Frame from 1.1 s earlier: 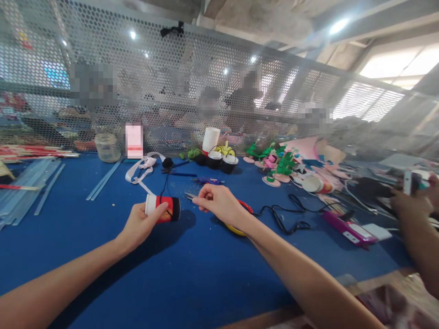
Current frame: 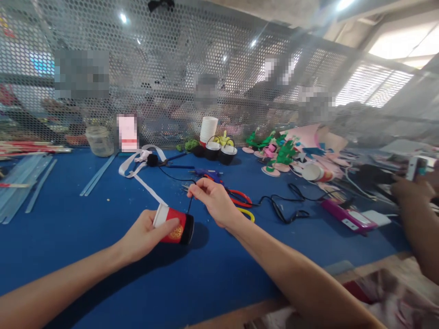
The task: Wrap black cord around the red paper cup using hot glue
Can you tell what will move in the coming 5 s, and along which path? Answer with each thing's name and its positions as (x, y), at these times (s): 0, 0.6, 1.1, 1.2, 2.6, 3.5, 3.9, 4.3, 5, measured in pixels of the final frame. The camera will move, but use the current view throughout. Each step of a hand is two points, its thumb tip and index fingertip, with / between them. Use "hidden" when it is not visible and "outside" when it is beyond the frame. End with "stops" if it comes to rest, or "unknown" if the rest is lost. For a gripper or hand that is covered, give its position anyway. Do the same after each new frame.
red paper cup: (174, 225) (175, 225) (173, 224) (173, 223) (166, 208) (167, 219) (166, 217) (161, 211) (159, 209)
blue hot glue gun: (209, 175) (209, 175) (209, 175) (209, 175) (209, 175) (209, 175) (208, 175) (208, 171) (199, 195)
black cord: (187, 184) (183, 188) (177, 195) (177, 196) (158, 182) stops
left hand: (182, 221)/(175, 234) (179, 228)/(165, 242) (177, 230)/(164, 246) (176, 228)/(161, 244) (172, 217)/(169, 224) (174, 213)/(163, 227) (172, 214)/(156, 228) (167, 206)/(152, 221) (167, 202)/(153, 214)
right hand: (190, 185)/(192, 194) (184, 193)/(187, 201) (179, 201)/(183, 210) (177, 203)/(184, 210) (181, 207)/(178, 201) (188, 197)/(177, 195) (209, 175)/(210, 172) (203, 184)/(205, 187) (194, 208)/(208, 219)

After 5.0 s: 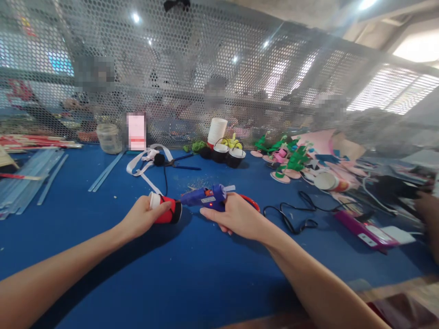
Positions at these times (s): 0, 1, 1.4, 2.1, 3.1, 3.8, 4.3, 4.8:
blue hot glue gun: (208, 197) (207, 205) (206, 206) (205, 205) (205, 207) (209, 198) stops
right hand: (202, 211)/(215, 223) (203, 217)/(212, 227) (203, 217)/(205, 222) (201, 216)/(204, 220) (202, 218)/(206, 223) (205, 210)/(222, 224) (202, 208)/(217, 220) (204, 210)/(217, 222)

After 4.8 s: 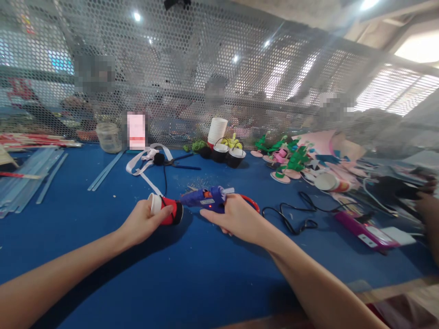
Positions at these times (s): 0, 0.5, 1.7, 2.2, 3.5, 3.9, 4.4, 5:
red paper cup: (166, 210) (165, 210) (166, 212) (161, 202) (165, 199) (172, 196) (176, 181) (165, 175)
blue hot glue gun: (207, 197) (207, 203) (205, 196) (208, 183) (211, 176) (220, 177) stops
black cord: (165, 181) (165, 181) (165, 181) (165, 181) (165, 181) (167, 181) (170, 169) (183, 158)
left hand: (172, 208)/(155, 220) (172, 204)/(157, 217) (172, 209)/(160, 221) (165, 206)/(153, 221) (172, 200)/(151, 214) (177, 197)/(159, 208) (182, 183)/(166, 194) (174, 166)/(164, 178)
right hand: (203, 210)/(216, 222) (203, 216)/(215, 225) (201, 208)/(214, 220) (206, 192)/(209, 196) (203, 169)/(210, 180) (171, 175)/(170, 180) (172, 164)/(172, 170) (186, 145)/(189, 150)

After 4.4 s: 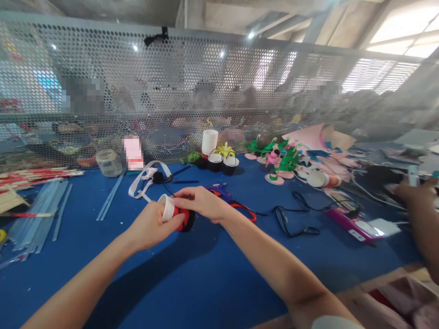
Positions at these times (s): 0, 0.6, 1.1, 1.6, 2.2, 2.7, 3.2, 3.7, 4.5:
red paper cup: (178, 214) (168, 209) (174, 212) (175, 212) (175, 214) (174, 216) (177, 218) (177, 238) (183, 244)
black cord: (171, 193) (182, 184) (182, 183) (177, 189) (173, 195) (172, 197) (168, 196) (170, 216) (170, 216)
left hand: (183, 215)/(171, 228) (174, 201)/(167, 211) (180, 212)/(167, 223) (179, 217)/(167, 228) (179, 219)/(170, 231) (178, 223)/(170, 235) (182, 223)/(175, 232) (183, 236)/(185, 237) (191, 244)/(186, 250)
right hand: (173, 200)/(173, 203) (183, 182)/(186, 184) (183, 182)/(187, 185) (179, 188)/(184, 191) (177, 193)/(181, 196) (176, 198)/(180, 200) (194, 202)/(191, 207) (190, 239)/(189, 222) (195, 230)/(184, 224)

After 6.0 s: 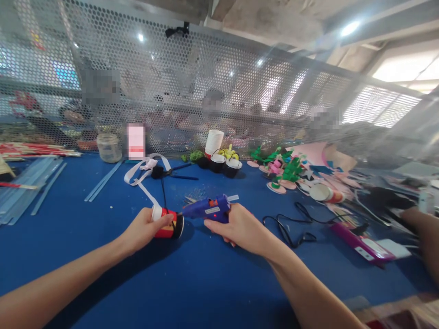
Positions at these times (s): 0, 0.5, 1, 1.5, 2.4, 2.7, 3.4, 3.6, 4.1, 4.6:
blue hot glue gun: (210, 208) (209, 212) (210, 216) (210, 220) (209, 222) (209, 222) (209, 225) (209, 225) (211, 215) (212, 214)
right hand: (207, 221)/(219, 231) (207, 225)/(218, 235) (208, 228)/(218, 238) (210, 230)/(217, 238) (212, 233)/(213, 239) (212, 234)/(212, 241) (212, 235)/(212, 241) (212, 236)/(213, 242) (213, 228)/(215, 234) (212, 227)/(216, 234)

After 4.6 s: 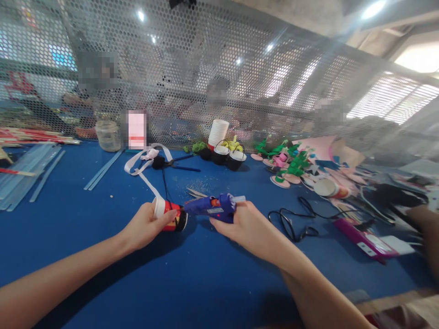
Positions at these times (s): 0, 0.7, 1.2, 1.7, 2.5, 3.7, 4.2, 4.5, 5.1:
blue hot glue gun: (214, 206) (213, 203) (215, 204) (216, 208) (214, 214) (213, 198) (227, 173) (224, 181) (227, 185)
black cord: (165, 185) (165, 185) (165, 185) (165, 185) (165, 185) (165, 185) (165, 185) (165, 185) (179, 182)
right hand: (214, 219)/(218, 226) (214, 216)/(222, 225) (215, 216)/(223, 227) (217, 220)/(223, 228) (219, 226)/(222, 232) (210, 212)/(223, 223) (227, 174)/(229, 186) (223, 174)/(223, 182) (179, 189)/(180, 194)

